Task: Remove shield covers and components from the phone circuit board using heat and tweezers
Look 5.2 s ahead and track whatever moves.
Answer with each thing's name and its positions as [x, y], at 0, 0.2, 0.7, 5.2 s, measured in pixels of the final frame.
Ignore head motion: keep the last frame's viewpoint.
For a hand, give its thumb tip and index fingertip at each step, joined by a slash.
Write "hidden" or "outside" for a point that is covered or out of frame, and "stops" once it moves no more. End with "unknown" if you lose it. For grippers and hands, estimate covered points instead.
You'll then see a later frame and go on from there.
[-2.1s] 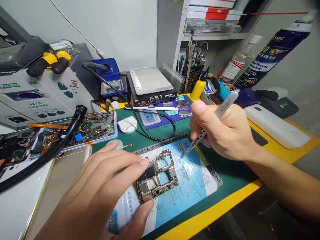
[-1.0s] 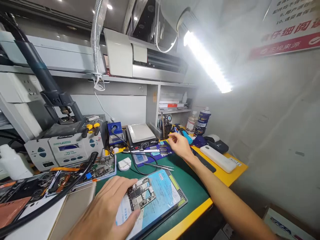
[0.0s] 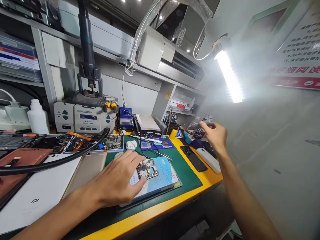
gray cordless rotary grinding pen: hidden [190, 138] [187, 130] [169, 139]
left hand: [143, 175]/[146, 163] [143, 176]/[145, 167] [144, 175]/[150, 168] [144, 172]/[148, 161]

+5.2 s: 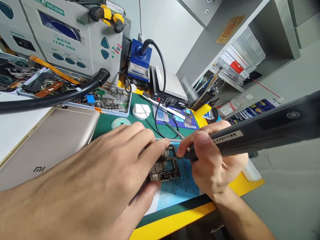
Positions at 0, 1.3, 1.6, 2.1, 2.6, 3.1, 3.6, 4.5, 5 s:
gray cordless rotary grinding pen: [250, 133] [234, 125] [233, 125] [229, 134] [221, 138] [223, 138] [231, 128] [240, 121] [267, 109]
left hand: [156, 172]/[167, 153] [156, 176]/[155, 164] [156, 176]/[156, 166] [155, 176]/[156, 169] [156, 175]/[151, 170] [156, 173]/[153, 169] [159, 175]/[152, 170] [158, 174]/[154, 167] [155, 176]/[160, 162]
right hand: [188, 133]/[195, 157] [178, 130]/[183, 153] [176, 129]/[181, 152] [173, 132]/[181, 152] [172, 129]/[181, 155] [176, 130]/[183, 152] [180, 133]/[184, 150] [188, 123]/[179, 148] [190, 112]/[218, 154]

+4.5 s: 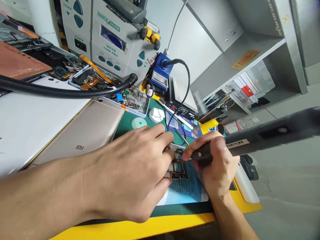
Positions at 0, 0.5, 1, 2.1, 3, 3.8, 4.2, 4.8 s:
gray cordless rotary grinding pen: [253, 139] [276, 133] [256, 134] [255, 132] [256, 134] [257, 133] [295, 133] [275, 134]
left hand: [171, 173]/[167, 166] [168, 174]/[171, 163] [170, 175]/[172, 161] [168, 176]/[170, 163] [168, 177]/[173, 165] [167, 176]/[167, 167] [169, 174]/[181, 162] [165, 172]/[179, 165]
right hand: [207, 133]/[194, 153] [220, 125]/[232, 162] [201, 136]/[227, 160] [194, 135]/[221, 158] [193, 139]/[221, 159] [191, 140]/[221, 163] [240, 122]/[252, 147] [236, 127]/[250, 149]

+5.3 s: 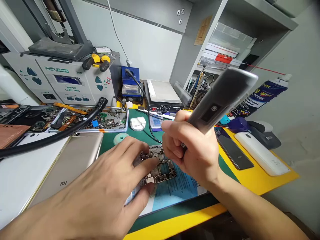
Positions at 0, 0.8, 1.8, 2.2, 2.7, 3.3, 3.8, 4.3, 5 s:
gray cordless rotary grinding pen: [210, 110] [218, 104] [189, 123] [188, 122] [191, 120] [202, 113] [232, 95] [213, 108] [214, 111]
left hand: [146, 178]/[156, 170] [148, 178]/[154, 171] [144, 154]/[150, 164] [140, 157]/[147, 165] [137, 156]/[144, 164] [148, 158]/[146, 151] [150, 177]/[159, 157] [148, 175]/[160, 156] [147, 176]/[160, 159]
right hand: [155, 126]/[186, 146] [178, 104]/[197, 124] [189, 95]/[179, 123] [187, 94]/[174, 127] [188, 92]/[175, 127] [195, 83]/[182, 119] [197, 77]/[198, 126] [155, 107]/[182, 143] [160, 106]/[183, 146]

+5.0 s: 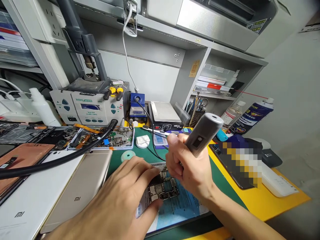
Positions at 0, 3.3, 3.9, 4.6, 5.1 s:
gray cordless rotary grinding pen: [200, 137] [208, 127] [206, 126] [206, 128] [202, 128]
right hand: [163, 134]/[181, 163] [190, 121]/[199, 132] [187, 120]/[194, 136] [182, 125]/[192, 149] [179, 128]/[190, 151]

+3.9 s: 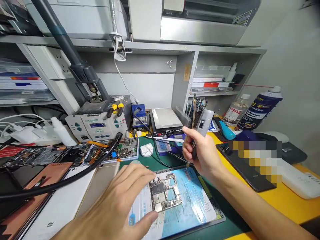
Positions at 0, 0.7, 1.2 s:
right hand: [181, 126]/[191, 141] [176, 133]/[189, 155] [173, 136]/[188, 157]

